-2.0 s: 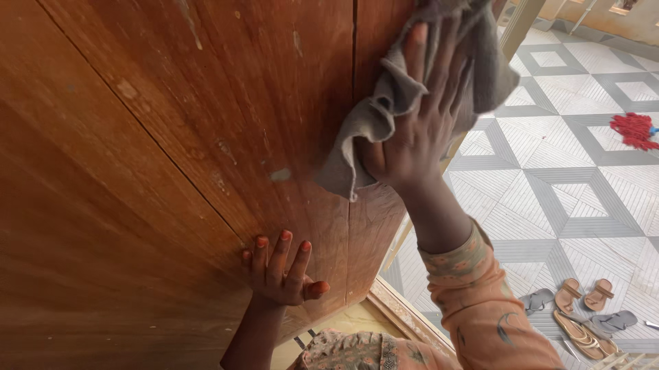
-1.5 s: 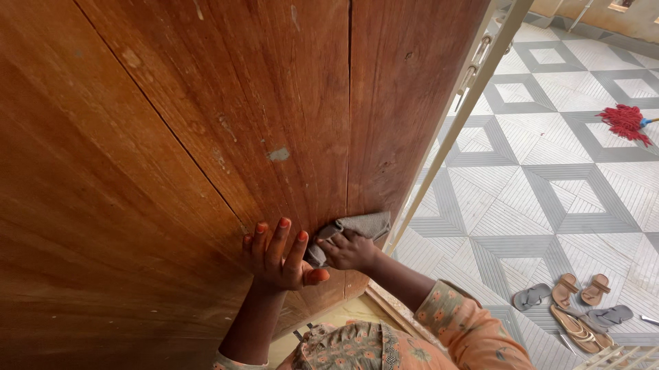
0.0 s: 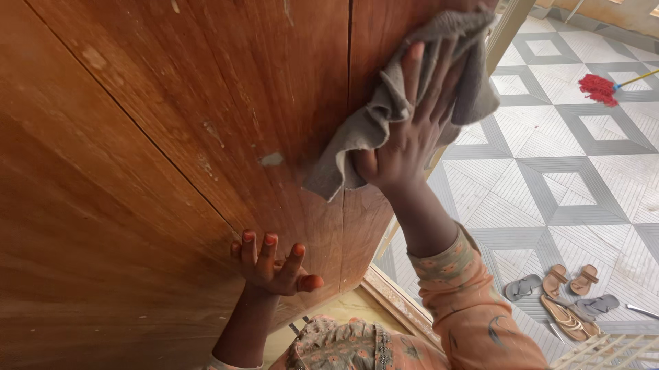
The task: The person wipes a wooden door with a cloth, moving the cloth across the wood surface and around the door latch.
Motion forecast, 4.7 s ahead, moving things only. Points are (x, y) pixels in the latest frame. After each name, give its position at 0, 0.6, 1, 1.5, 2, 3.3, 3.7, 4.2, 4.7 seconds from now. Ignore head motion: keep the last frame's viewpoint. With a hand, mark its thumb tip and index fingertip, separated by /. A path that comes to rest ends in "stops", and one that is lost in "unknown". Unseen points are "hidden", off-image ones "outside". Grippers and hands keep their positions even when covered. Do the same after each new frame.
gray cleaning cloth: (407, 103) (327, 187) (395, 126) (352, 199) (306, 204) (247, 182) (299, 246) (266, 171) (305, 227)
right hand: (357, 141)/(399, 70) (289, 224)/(275, 190) (344, 159)/(388, 93) (324, 206)/(349, 177) (342, 219)/(357, 192) (368, 231)/(375, 208) (349, 243)/(356, 207) (350, 231)/(358, 201) (374, 226)/(399, 201)

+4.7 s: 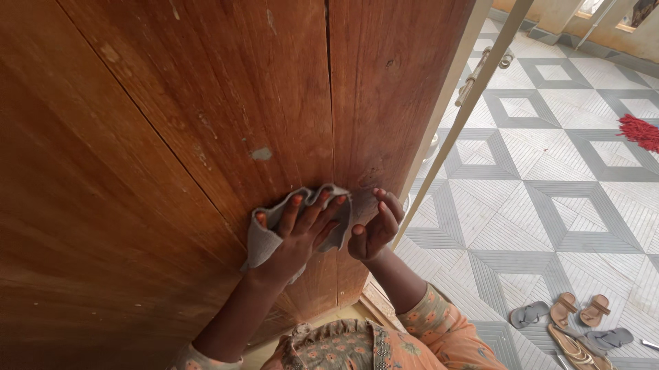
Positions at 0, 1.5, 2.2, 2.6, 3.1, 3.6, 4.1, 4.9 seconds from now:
gray cleaning cloth: (297, 226) (230, 156) (189, 223) (234, 170) (219, 241) (275, 194) (222, 233) (280, 229)
left hand: (335, 230)/(341, 198) (312, 186)/(303, 128) (263, 235)/(241, 190) (297, 199)/(292, 148) (278, 252)/(265, 217) (330, 207)/(327, 163) (284, 245)/(269, 207) (311, 237)/(325, 208)
right hand: (362, 229)/(386, 205) (334, 255)/(346, 214) (321, 259)/(335, 211) (328, 262)/(342, 214) (329, 266)/(341, 216) (338, 267)/(348, 215) (328, 267)/(346, 218) (330, 264)/(341, 215)

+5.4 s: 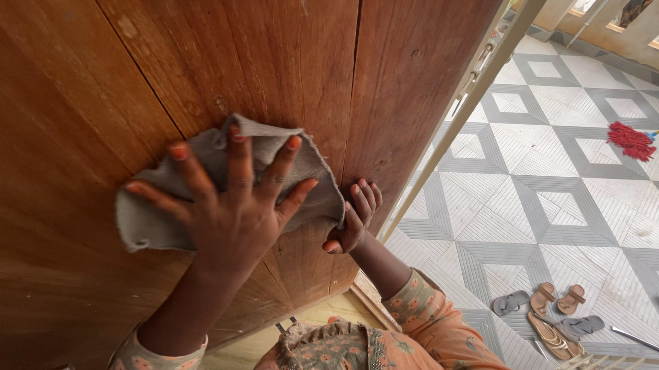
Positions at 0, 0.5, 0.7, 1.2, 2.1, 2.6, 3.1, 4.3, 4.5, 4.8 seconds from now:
gray cleaning cloth: (235, 187) (250, 221) (247, 218) (276, 204) (263, 214) (203, 211) (259, 232) (185, 228) (231, 230) (260, 229)
left hand: (300, 201)/(286, 154) (299, 223)/(290, 194) (298, 223)/(291, 183) (330, 216)/(335, 180) (316, 221)/(315, 186) (269, 216)/(265, 176) (311, 234)/(303, 206) (261, 222)/(219, 191) (288, 225)/(265, 191) (311, 229)/(300, 200)
right hand: (331, 252)/(345, 202) (328, 255)/(347, 207) (328, 259)/(346, 208) (331, 261)/(349, 209) (327, 262)/(338, 208) (327, 264)/(336, 210) (329, 267)/(344, 215) (321, 260)/(336, 210) (320, 263)/(334, 212) (326, 262)/(339, 209)

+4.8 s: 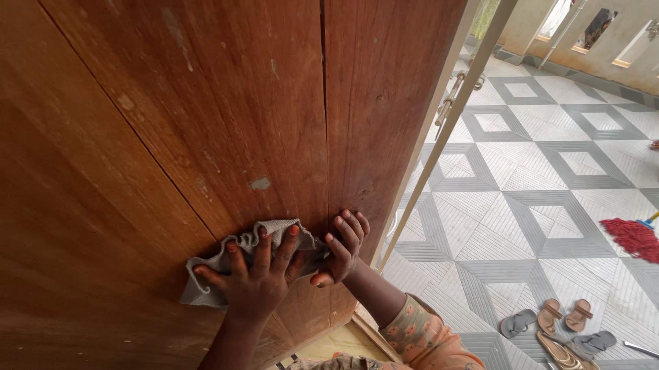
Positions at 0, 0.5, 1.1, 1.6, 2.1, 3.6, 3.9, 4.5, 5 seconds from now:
gray cleaning cloth: (253, 259) (250, 262) (172, 210) (267, 269) (199, 212) (265, 282) (218, 255) (244, 276) (231, 262)
left hand: (304, 255)/(291, 227) (301, 258)/(290, 229) (268, 214)/(226, 166) (312, 267)/(314, 240) (279, 222)/(254, 174) (311, 278)/(315, 252) (284, 263)/(269, 225) (299, 282)/(296, 250) (288, 266)/(281, 236)
right hand: (320, 287)/(329, 234) (318, 285)/(326, 231) (317, 280)/(324, 230) (322, 281)/(329, 232) (319, 280)/(325, 230) (313, 275)/(320, 220) (309, 271)/(318, 219) stops

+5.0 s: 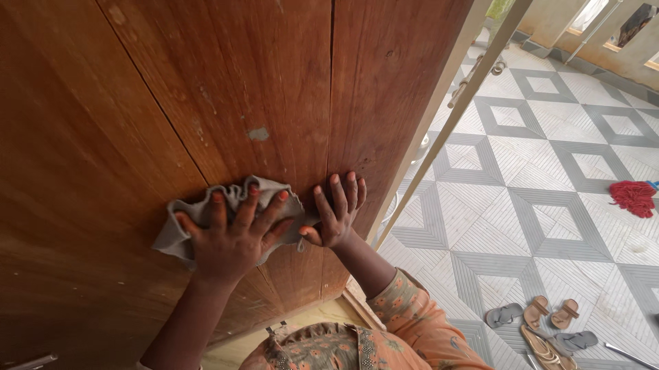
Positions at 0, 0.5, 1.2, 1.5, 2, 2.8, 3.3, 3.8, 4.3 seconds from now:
gray cleaning cloth: (231, 218) (170, 203) (25, 253) (29, 199) outside outside outside outside outside
left hand: (287, 229)/(282, 197) (249, 218)/(220, 176) (120, 255)/(77, 216) (106, 221)/(62, 181) outside outside (39, 322)/(10, 295) outside outside
right hand: (304, 232)/(318, 185) (303, 230)/(314, 184) (88, 347)/(90, 296) (56, 292)/(70, 229) (28, 269)/(48, 212) (11, 281)/(20, 220) outside outside outside

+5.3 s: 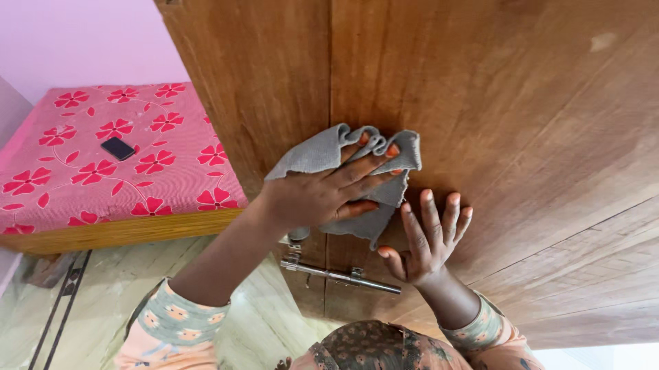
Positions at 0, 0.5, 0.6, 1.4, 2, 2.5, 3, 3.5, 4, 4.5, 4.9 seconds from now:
gray cleaning cloth: (348, 180) (292, 206) (284, 217) (292, 230) (299, 263) (333, 258) (369, 247) (382, 248) (382, 229) (445, 248) (368, 253)
left hand: (376, 210)/(403, 169) (309, 205)/(317, 176) (304, 223)/(312, 198) (305, 242)/(322, 238) (303, 271)/(312, 261) (349, 264)/(361, 246) (394, 268)/(407, 254) (357, 276)/(362, 253) (346, 275)/(349, 261) (337, 278)/(340, 267) (347, 275)/(353, 264)
right hand: (385, 250)/(409, 204) (378, 240)/(402, 207) (379, 238)/(402, 208) (379, 230)/(406, 210) (376, 229)/(402, 209) (368, 240)/(393, 210) (368, 308)/(390, 277) (343, 275)/(370, 239) (326, 240)/(346, 213) (401, 242)/(436, 237) (345, 255)/(351, 236)

